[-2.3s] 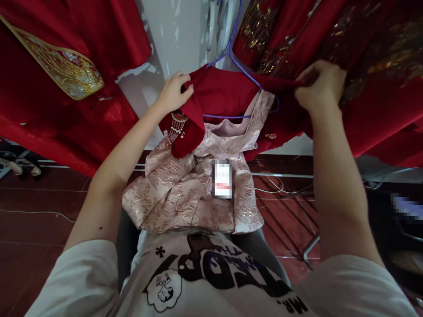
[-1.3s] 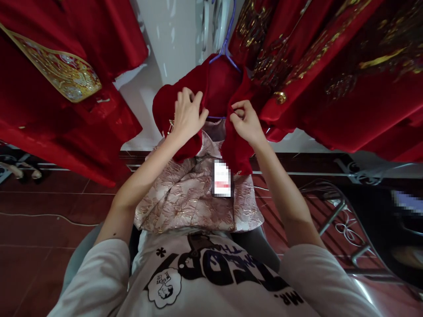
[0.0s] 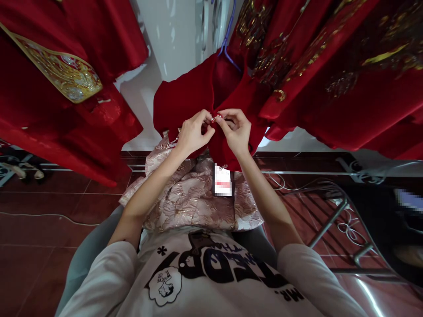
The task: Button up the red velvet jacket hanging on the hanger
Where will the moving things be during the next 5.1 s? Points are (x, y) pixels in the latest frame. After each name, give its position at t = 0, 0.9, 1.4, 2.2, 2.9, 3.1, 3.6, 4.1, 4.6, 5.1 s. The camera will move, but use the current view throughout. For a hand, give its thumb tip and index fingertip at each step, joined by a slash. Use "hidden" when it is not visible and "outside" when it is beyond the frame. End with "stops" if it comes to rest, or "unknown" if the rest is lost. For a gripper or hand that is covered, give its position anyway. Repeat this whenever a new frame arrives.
left hand: (211, 127)/(214, 122) (212, 123)/(215, 123) (213, 124)/(216, 124) (216, 120)/(220, 121) (225, 148)/(213, 154) (218, 146)/(204, 150) (189, 122)/(189, 127) (188, 132)/(194, 128) stops
right hand: (215, 117)/(216, 113) (215, 121)/(216, 109) (216, 121)/(220, 111) (209, 133)/(222, 107) (224, 136)/(226, 125) (221, 136)/(223, 129) (201, 145)/(209, 139) (192, 140)/(204, 133) (196, 130)/(197, 126) (196, 129)/(195, 126)

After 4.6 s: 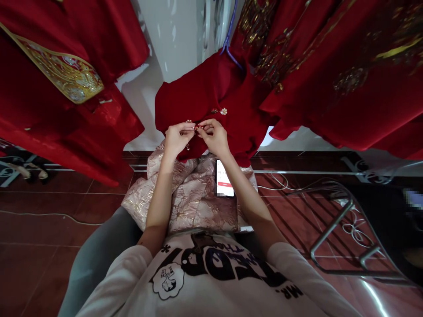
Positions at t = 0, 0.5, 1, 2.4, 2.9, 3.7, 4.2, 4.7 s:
left hand: (192, 132)/(196, 126) (191, 131)/(194, 128) (183, 144)/(189, 144) (187, 151)/(191, 150) stops
right hand: (198, 130)/(199, 126) (198, 128)/(196, 125) (208, 142)/(204, 143) (193, 151)/(200, 150) (194, 151)/(199, 150) (194, 149)/(199, 149) (194, 149)/(199, 150) (196, 151)/(195, 149)

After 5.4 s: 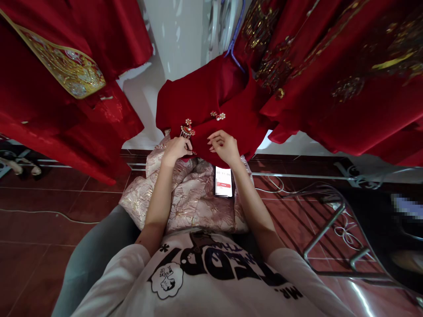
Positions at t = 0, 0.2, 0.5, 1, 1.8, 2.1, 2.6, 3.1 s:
left hand: (190, 154)/(191, 151) (189, 154)/(191, 150) (189, 151)/(192, 150) (190, 152)/(194, 151) (194, 151)/(195, 151) (197, 140)/(195, 142) (192, 129)/(192, 129) (202, 127)/(202, 132)
right hand: (210, 141)/(209, 140) (210, 144)/(208, 142) (201, 151)/(198, 148) (198, 153)/(196, 149) (197, 152)/(198, 148) (197, 153)/(200, 147) (206, 161)/(205, 154) (213, 164)/(211, 156)

